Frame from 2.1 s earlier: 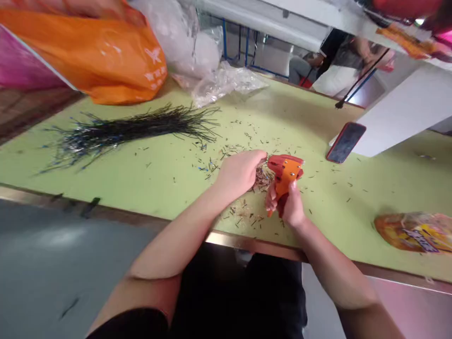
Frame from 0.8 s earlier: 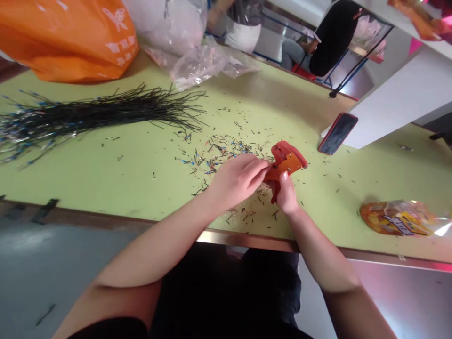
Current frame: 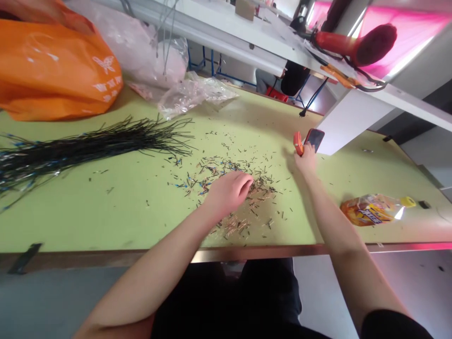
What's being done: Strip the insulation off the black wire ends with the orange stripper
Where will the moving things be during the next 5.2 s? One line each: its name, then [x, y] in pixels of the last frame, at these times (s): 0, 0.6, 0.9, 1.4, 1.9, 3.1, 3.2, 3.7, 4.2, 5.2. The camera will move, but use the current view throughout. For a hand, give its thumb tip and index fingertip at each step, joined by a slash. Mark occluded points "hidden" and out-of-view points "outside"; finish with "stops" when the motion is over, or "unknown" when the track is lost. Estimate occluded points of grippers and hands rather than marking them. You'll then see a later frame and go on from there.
orange wire stripper: [299, 144] [262, 180] [258, 181] [257, 181] [265, 179] [268, 176] [267, 179] [263, 185] [262, 187] [314, 174]
thin black wire: [254, 181] [249, 172] [243, 167] [246, 169] [256, 179] [258, 180] [250, 172] [248, 171] [249, 173] [186, 140]
left hand: [247, 181]/[249, 185] [244, 175]/[245, 177] [237, 169]/[238, 170] [239, 170]/[240, 173] [251, 181]/[252, 184] [252, 181]/[253, 183] [246, 175]/[247, 175] [241, 173]/[241, 164] [241, 174]/[243, 171] [185, 143]/[192, 143]
right hand: [294, 153]/[296, 150] [258, 178]/[250, 191] [252, 182]/[247, 193] [254, 180]/[244, 193] [268, 175]/[244, 182] [274, 172]/[261, 195] [276, 170]/[259, 195] [272, 178]/[255, 204] [265, 180]/[257, 206] [316, 170]/[295, 185]

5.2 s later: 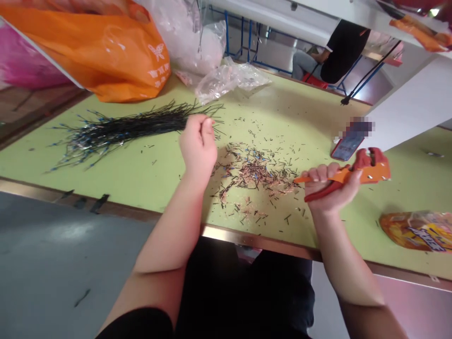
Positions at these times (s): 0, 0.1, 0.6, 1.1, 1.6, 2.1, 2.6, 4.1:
orange wire stripper: [353, 171] [327, 169] [296, 173] [298, 171] [297, 171] [286, 178] stops
thin black wire: [214, 122] [247, 139] [284, 172] [286, 174] [279, 163] [271, 162] [271, 162] [268, 165]
left hand: [213, 124]/[220, 126] [242, 139]/[242, 141] [277, 174]/[279, 176] [280, 176]/[280, 180] [272, 164]/[272, 165] [266, 160]/[264, 165] [261, 163]/[263, 166] [256, 164]/[262, 169]
right hand: [357, 166]/[326, 182] [336, 161]/[309, 175] [302, 171]/[277, 171] [298, 170]/[279, 178] [309, 163]/[286, 188] [296, 173]/[274, 199] [293, 171]/[275, 196] [277, 177]/[277, 198]

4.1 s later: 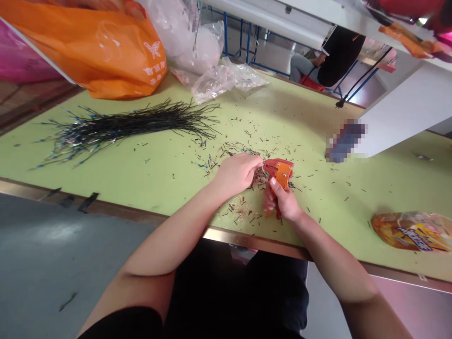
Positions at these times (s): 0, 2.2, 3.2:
orange wire stripper: [280, 179] hidden [294, 170]
thin black wire: [263, 165] [277, 177] [252, 138]
left hand: [252, 164]/[258, 170] [274, 180]/[266, 190] [251, 151]/[253, 144]

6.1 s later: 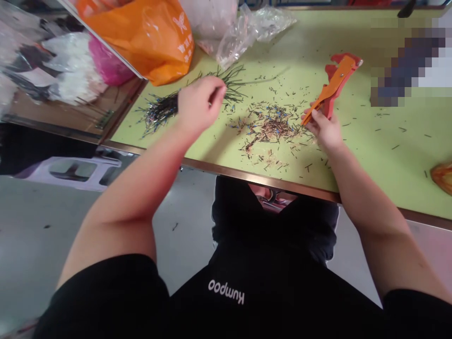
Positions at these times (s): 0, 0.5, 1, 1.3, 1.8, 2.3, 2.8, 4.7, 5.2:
orange wire stripper: [335, 85] [322, 92] [329, 87] [329, 88] [324, 88] [329, 92] [309, 105] [301, 121] [302, 121]
thin black wire: [237, 83] [284, 121] [297, 111] [287, 110] [281, 99] [270, 93] [276, 104] hidden [241, 126]
left hand: [225, 91]/[225, 90] [282, 123]/[279, 122] [288, 110]/[296, 111] [280, 111]/[285, 114] [277, 103]/[282, 105] [264, 96]/[271, 95] [262, 106]/[278, 103] unknown
right hand: [312, 109]/[312, 107] [301, 119]/[296, 110] [309, 115]/[303, 110] [311, 113]/[302, 111] [314, 113]/[303, 111] [321, 108]/[317, 124] [322, 116]/[303, 127] [296, 125]/[289, 139] [304, 115]/[295, 142]

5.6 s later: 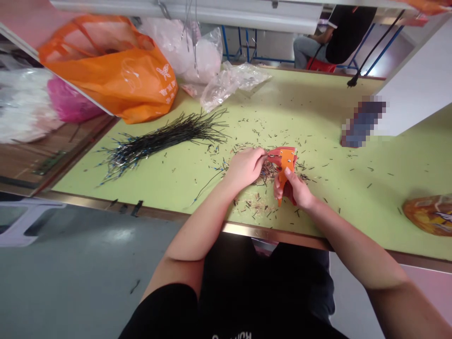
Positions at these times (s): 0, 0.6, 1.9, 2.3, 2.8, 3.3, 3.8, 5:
orange wire stripper: [285, 169] [286, 169] [298, 168] [299, 161] [297, 165] [298, 163] [300, 161] [291, 170]
thin black wire: [222, 171] [223, 171] [228, 176] [230, 181] [235, 185] [232, 188] [231, 186] [228, 180]
left hand: [262, 156]/[265, 158] [263, 156]/[265, 160] [255, 147]/[255, 152] [267, 157]/[269, 157] [278, 169]/[281, 170] [280, 171]/[281, 176] [275, 165]/[277, 168] [266, 159]/[269, 159]
right hand: [285, 166]/[279, 187] [285, 168]/[277, 186] [317, 164]/[299, 183] [306, 165]/[285, 172] [299, 167]/[280, 171] [297, 166]/[285, 175] [312, 155]/[287, 178] [301, 164]/[284, 187]

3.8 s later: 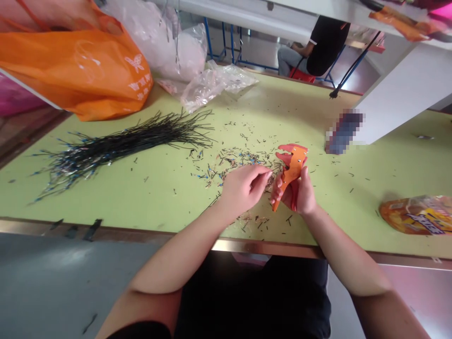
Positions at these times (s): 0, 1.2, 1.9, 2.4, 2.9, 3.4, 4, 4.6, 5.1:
orange wire stripper: [292, 169] [283, 178] [279, 180] [351, 164] [285, 175] [286, 173] [292, 173] stops
thin black wire: [219, 198] [215, 189] [208, 189] [183, 175] [221, 184] [221, 186] stops
left hand: [267, 174]/[269, 177] [256, 167]/[259, 166] [253, 165]/[254, 165] [212, 136]/[217, 141] [267, 171]/[268, 173] [270, 175]/[271, 176] [275, 181]/[276, 184] stops
right hand: [304, 164]/[279, 187] [293, 173]/[275, 196] [277, 177]/[274, 200] [342, 164]/[316, 175] [290, 178]/[266, 182] [291, 176]/[269, 177] [294, 175]/[272, 178] [295, 174]/[274, 180] [295, 175]/[277, 184]

